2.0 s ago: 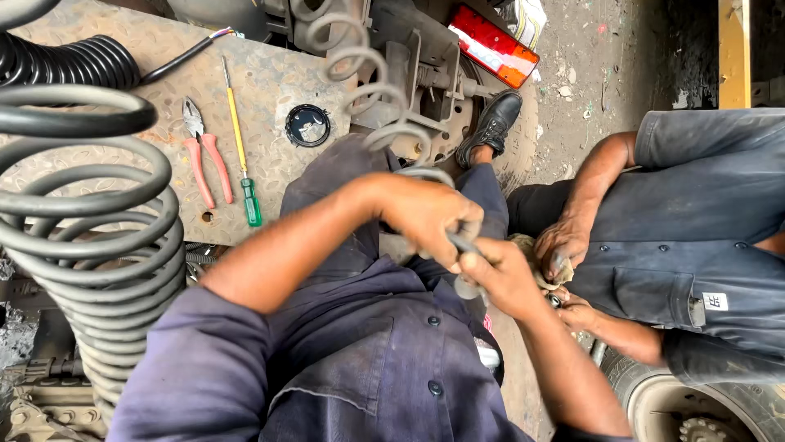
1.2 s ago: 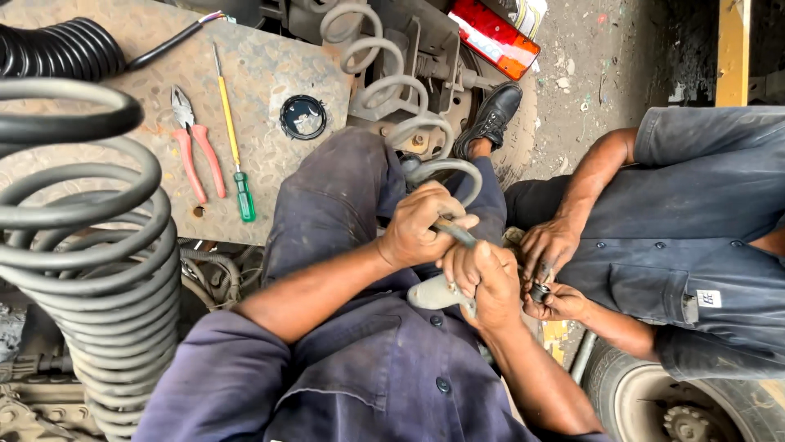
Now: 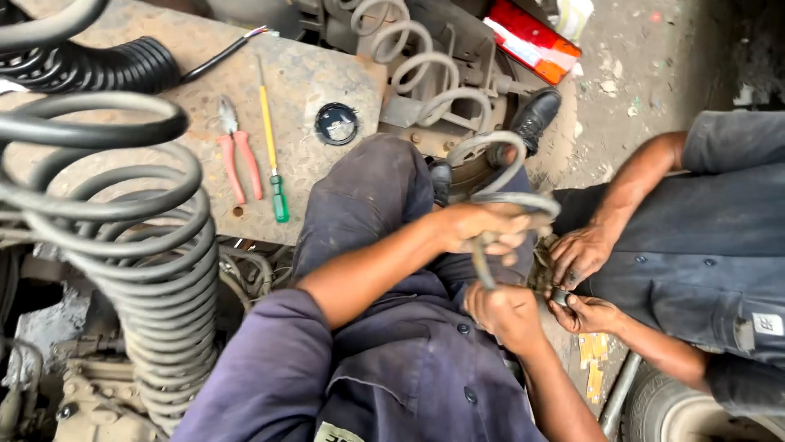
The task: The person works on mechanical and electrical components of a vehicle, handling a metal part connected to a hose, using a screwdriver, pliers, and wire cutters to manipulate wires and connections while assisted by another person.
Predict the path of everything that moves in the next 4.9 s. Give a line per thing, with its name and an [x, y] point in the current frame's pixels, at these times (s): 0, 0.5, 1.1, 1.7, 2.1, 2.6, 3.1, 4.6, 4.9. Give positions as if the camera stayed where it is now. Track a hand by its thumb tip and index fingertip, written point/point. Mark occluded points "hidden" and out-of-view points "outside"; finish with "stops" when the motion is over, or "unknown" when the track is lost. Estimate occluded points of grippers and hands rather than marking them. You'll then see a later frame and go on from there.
grey metal plug on coiled cable: hidden [500, 293] [500, 252] [496, 235] [509, 195] [515, 212] [465, 218] [477, 210] [476, 212]
yellow screwdriver with green handle: [271, 147] [271, 147] [271, 147] [271, 147] [271, 147] [271, 147] [269, 139] [418, 245] [420, 247]
left hand: [525, 219]/[548, 225] [506, 233]/[513, 216] [505, 179]/[500, 174] [494, 161]/[489, 160] [489, 125]/[490, 125] [549, 148]/[529, 141] [281, 194]/[262, 182] [368, 273]/[358, 250] [370, 273]/[359, 251]
right hand: [496, 294]/[494, 322] [549, 220]/[518, 261] [471, 276]/[478, 245] [483, 249]/[476, 228] [530, 225]/[497, 211] [532, 210]/[503, 209] [476, 202]/[459, 208] [501, 195]/[468, 201] [499, 196]/[467, 202]

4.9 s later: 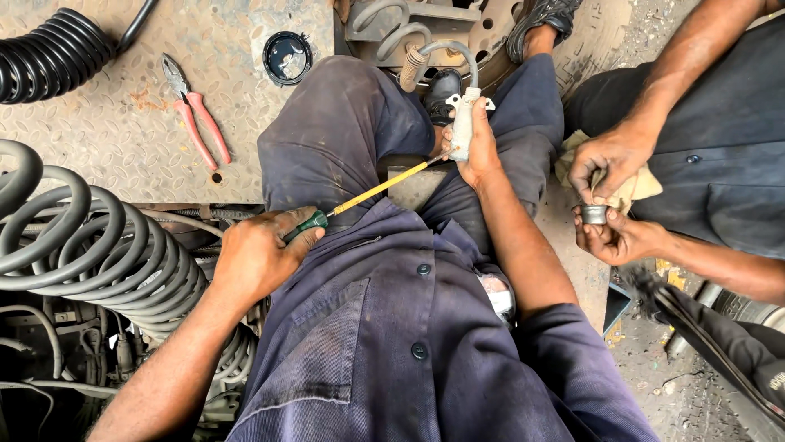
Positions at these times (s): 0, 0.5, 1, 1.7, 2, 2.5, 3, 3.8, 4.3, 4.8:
grey metal plug on coiled cable: [464, 125] [462, 127] [457, 127] [459, 129] [456, 129] [455, 121] [455, 123] [452, 116] [442, 113] [430, 113]
yellow screwdriver with green handle: [362, 196] [364, 198] [369, 191] [367, 188] [359, 189] [341, 186] [338, 169] [313, 162] [284, 114] [261, 134]
left hand: [322, 233]/[310, 210] [323, 232]/[310, 211] [311, 231]/[333, 194] [336, 220]/[320, 199] [334, 208]/[302, 211] [319, 217]/[297, 190] [324, 192]/[292, 175] [293, 184]/[264, 160] [292, 106]/[281, 65] [276, 125]/[269, 120]
right hand: [487, 99]/[452, 115] [485, 101]/[450, 116] [471, 103]/[449, 116] [469, 104]/[450, 116] [469, 105]/[448, 117] [471, 97]/[443, 111] [473, 100]/[445, 112] [447, 131]/[440, 106] [442, 121]/[428, 106] [435, 122]/[417, 107]

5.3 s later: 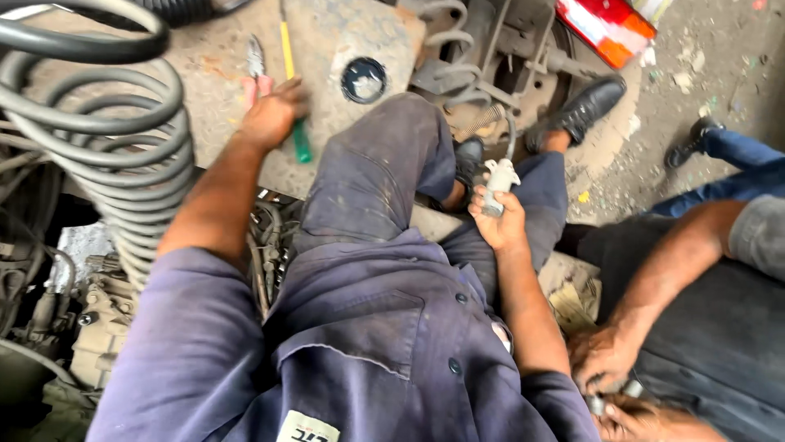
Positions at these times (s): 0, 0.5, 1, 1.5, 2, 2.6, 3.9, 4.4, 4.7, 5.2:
grey metal plug on coiled cable: [497, 187] [499, 178] [498, 166] [495, 180] [509, 175] [497, 178] [494, 199] [494, 196] [525, 202] [531, 62]
left hand: [289, 116]/[301, 111] [458, 172]/[465, 169] [484, 195]/[483, 190] outside unknown
right hand: [498, 193]/[485, 175] [521, 171]/[490, 169] [510, 165]/[482, 160] [514, 168]/[484, 167] [495, 178]/[496, 169] [475, 189]/[494, 165] [481, 204]/[486, 188] [478, 200]/[482, 188] [533, 191]/[521, 177] [523, 115]/[515, 91]

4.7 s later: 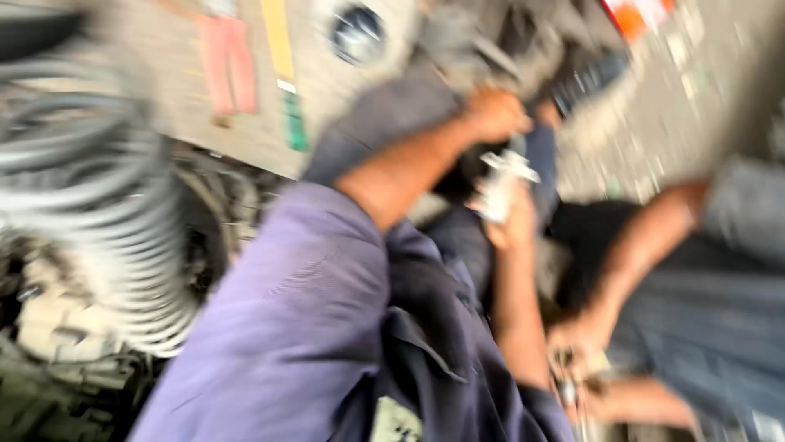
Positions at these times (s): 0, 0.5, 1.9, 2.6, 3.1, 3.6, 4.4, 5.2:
grey metal plug on coiled cable: [500, 187] [553, 43] [422, 83] [385, 96] [388, 116] [386, 129] [376, 66] [367, 30]
red-handled pliers: [224, 43] [224, 43] [224, 43] [181, 31] [340, 71] [350, 97] [377, 21] [285, 34]
left hand: [525, 120]/[512, 118] [491, 50]/[497, 78] [437, 147]/[438, 88] [223, 65]/[196, 17] [310, 124]/[325, 74] [317, 105]/[338, 87] [406, 112]/[367, 2] [306, 135]/[253, 3]
right hand: [514, 180]/[503, 161] [540, 114]/[530, 77] [383, 98]/[390, 83] [366, 81]/[391, 90] [368, 81]/[392, 95] [378, 95]/[388, 92] [388, 96]/[400, 91] [403, 73]/[407, 66]

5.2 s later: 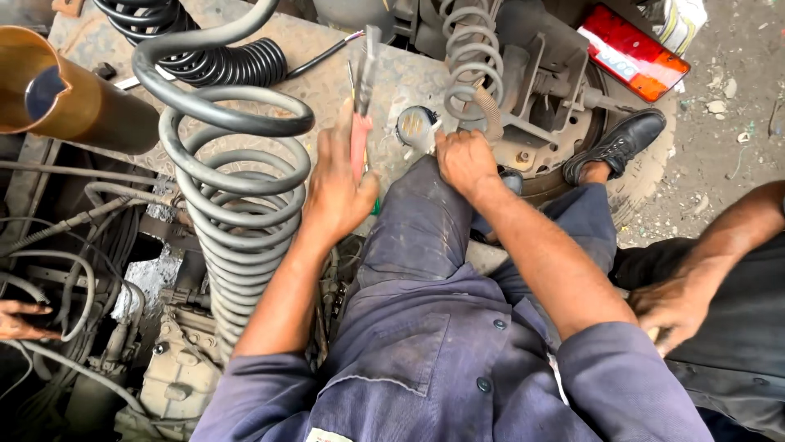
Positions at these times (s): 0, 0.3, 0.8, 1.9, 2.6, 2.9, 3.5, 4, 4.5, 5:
grey metal plug on coiled cable: [417, 128] [419, 128] [434, 113] [451, 106] [447, 106] [441, 108] [450, 86] [461, 90] [475, 85] [447, 90]
red-handled pliers: [362, 120] [393, 164] [407, 165] [392, 148] [406, 144] [424, 161] [429, 149] [404, 137] [405, 121] [419, 157]
left hand: [373, 174]/[347, 107] [384, 193]/[369, 143] [426, 171]/[412, 154] [415, 165]/[403, 148] [419, 154]/[411, 149] [429, 166]/[415, 147] [439, 158]/[426, 149] [435, 150]/[417, 133] [427, 149]/[413, 136] [423, 148]/[405, 127]

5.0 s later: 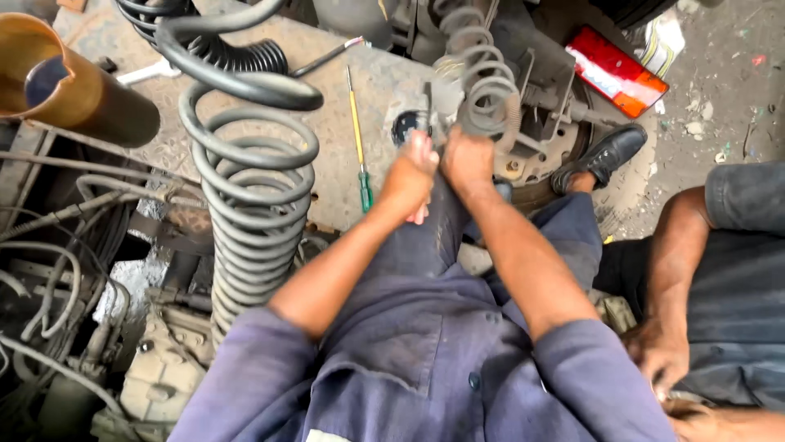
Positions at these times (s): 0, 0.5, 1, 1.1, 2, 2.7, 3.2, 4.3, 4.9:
grey metal plug on coiled cable: [449, 86] [495, 87] [555, 124] [546, 154] [527, 160] [589, 165] [575, 163] [584, 118] [608, 137]
red-handled pliers: [422, 144] [413, 125] [460, 142] [485, 147] [564, 234] [609, 227] [599, 224] [649, 224] [595, 184]
left hand: [424, 138]/[408, 117] [430, 146]/[415, 132] [461, 178]/[448, 127] [479, 189]/[472, 132] [524, 127]/[527, 112] [568, 108]/[544, 87] [546, 115]/[543, 110] [549, 152]/[539, 150] [547, 165]/[540, 154]
right hand: [449, 143]/[458, 136] [454, 136]/[464, 139] [501, 126]/[486, 127] [522, 137]/[494, 130] [551, 226]/[557, 209] [620, 219]/[621, 178] [618, 197]/[607, 176] [615, 238]/[659, 204] [596, 197]/[603, 177]

